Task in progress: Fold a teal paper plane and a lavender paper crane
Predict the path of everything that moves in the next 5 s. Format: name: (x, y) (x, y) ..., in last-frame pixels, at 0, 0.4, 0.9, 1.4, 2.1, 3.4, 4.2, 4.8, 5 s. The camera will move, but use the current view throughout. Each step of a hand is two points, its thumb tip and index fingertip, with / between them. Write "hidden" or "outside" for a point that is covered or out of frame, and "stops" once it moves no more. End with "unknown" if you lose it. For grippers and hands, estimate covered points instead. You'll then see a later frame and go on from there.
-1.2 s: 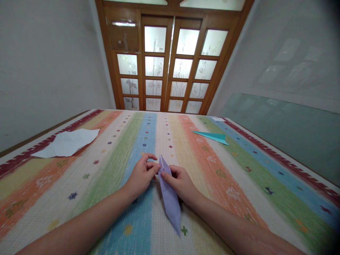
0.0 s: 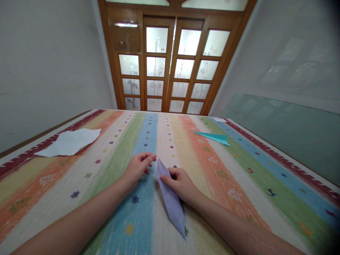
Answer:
lavender paper crane: (171, 196) (173, 200) (176, 203) (178, 201) (164, 179) (162, 172) (164, 177) stops
left hand: (156, 156)/(156, 160) (164, 176)/(164, 179) (160, 186)/(159, 187) (152, 169)/(149, 171) (164, 170)/(154, 168) (162, 168)/(161, 164) (164, 169)/(162, 169) (163, 168)/(158, 168) (163, 167)/(158, 160)
right hand: (160, 177)/(165, 184) (159, 180)/(166, 188) (161, 191)/(167, 196) (163, 189)/(172, 192) (167, 167)/(164, 160) (169, 175)/(165, 164) (167, 168)/(170, 172) (168, 168)/(171, 171) (167, 167)/(171, 169)

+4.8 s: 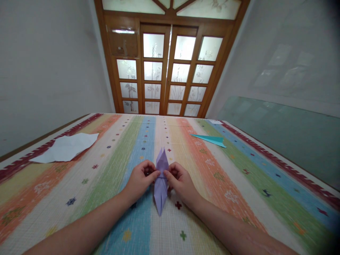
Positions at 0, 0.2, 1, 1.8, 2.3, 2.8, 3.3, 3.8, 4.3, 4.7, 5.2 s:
lavender paper crane: (161, 180) (160, 180) (159, 186) (165, 191) (156, 179) (157, 181) (161, 178) (160, 173) (162, 166) stops
left hand: (160, 172)/(156, 172) (160, 171)/(156, 164) (160, 170)/(158, 175) (159, 180)/(163, 180) (160, 168)/(157, 159) (157, 166)/(157, 158) (159, 174)/(160, 169) (159, 173)/(161, 174) (161, 176)/(163, 172) (163, 173)/(164, 179) (161, 170)/(161, 180)
right hand: (165, 171)/(168, 174) (164, 171)/(168, 173) (164, 169)/(165, 181) (165, 170)/(170, 181) (166, 177)/(159, 172) (164, 177)/(161, 172) (165, 173)/(164, 170) (165, 176)/(164, 173) (164, 174)/(165, 177) (163, 175)/(162, 174) (162, 174)/(163, 177)

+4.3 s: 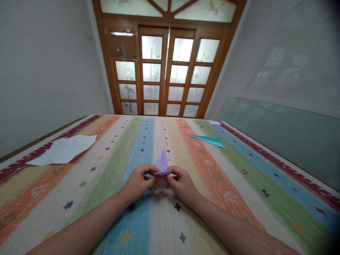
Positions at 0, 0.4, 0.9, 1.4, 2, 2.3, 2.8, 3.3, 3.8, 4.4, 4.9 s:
left hand: (160, 178)/(161, 174) (161, 174)/(163, 181) (159, 172)/(159, 182) (159, 172)/(156, 174) (158, 171)/(158, 164) (162, 177)/(160, 178) (159, 174)/(156, 178) (158, 171)/(153, 181) (160, 176)/(156, 178) (163, 181)/(162, 181) (163, 186)/(162, 181)
right hand: (163, 176)/(164, 179) (162, 177)/(160, 176) (161, 176)/(162, 178) (162, 174)/(164, 177) (162, 173)/(163, 160) (162, 172)/(160, 167) (161, 176)/(161, 166) (163, 173)/(162, 164) (160, 177)/(163, 180) (161, 180)/(162, 178) (161, 182)/(160, 173)

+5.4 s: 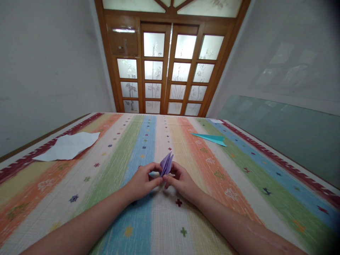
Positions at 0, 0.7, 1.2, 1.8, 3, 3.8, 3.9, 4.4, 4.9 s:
lavender paper crane: (166, 166) (170, 167) (165, 165) (162, 161) (162, 160) (161, 169) (162, 170) (164, 169) (162, 170)
left hand: (164, 178)/(165, 173) (158, 173)/(165, 173) (160, 172)/(157, 169) (161, 170)/(155, 168) (160, 169)/(158, 154) (155, 171)/(162, 171) (154, 172)/(162, 171) (158, 166)/(156, 160) (161, 169)/(160, 165)
right hand: (164, 177)/(163, 171) (164, 177)/(162, 169) (162, 176)/(167, 171) (163, 173)/(165, 173) (165, 169)/(169, 163) (167, 166)/(168, 169) (167, 165)/(169, 169) (165, 169)/(169, 163) (163, 170)/(162, 172)

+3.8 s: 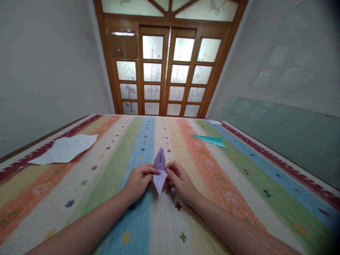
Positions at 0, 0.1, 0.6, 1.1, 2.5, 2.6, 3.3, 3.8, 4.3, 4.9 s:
lavender paper crane: (160, 171) (161, 172) (163, 172) (160, 173) (163, 168) (165, 166) (161, 169) (160, 171) (161, 171) (160, 175)
left hand: (153, 174)/(160, 174) (152, 175)/(161, 174) (157, 168)/(154, 163) (160, 172)/(159, 167) (159, 176)/(162, 175) (160, 175)/(162, 172) (160, 171)/(161, 170) (158, 170)/(157, 156) (158, 172)/(160, 169) (159, 173)/(160, 172)
right hand: (166, 168)/(167, 171) (166, 168)/(167, 172) (164, 172)/(168, 166) (162, 172)/(161, 174) (163, 175)/(161, 174) (162, 176)/(160, 172) (163, 174)/(168, 173) (164, 173)/(167, 159) (164, 173)/(162, 166) (163, 177)/(161, 175)

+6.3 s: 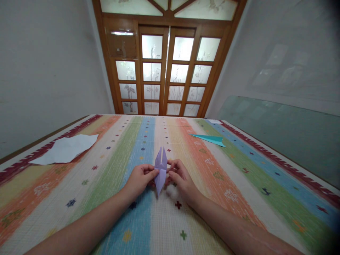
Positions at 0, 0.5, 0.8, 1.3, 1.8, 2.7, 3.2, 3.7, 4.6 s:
lavender paper crane: (161, 171) (162, 173) (162, 174) (164, 177) (165, 178) (167, 188) (168, 192) (167, 193) (166, 189)
left hand: (161, 170)/(158, 174) (162, 172)/(162, 175) (161, 171)/(161, 177) (161, 171)/(160, 178) (162, 175)/(160, 176) (157, 170)/(157, 166) (156, 166)/(155, 171) (154, 171)/(155, 170) (160, 174)/(159, 175)
right hand: (168, 171)/(171, 171) (162, 173)/(160, 177) (161, 173)/(161, 178) (164, 172)/(163, 178) (163, 175)/(160, 175) (161, 185)/(157, 182) (162, 189)/(158, 187) (161, 188)/(157, 187) (159, 182)/(158, 180)

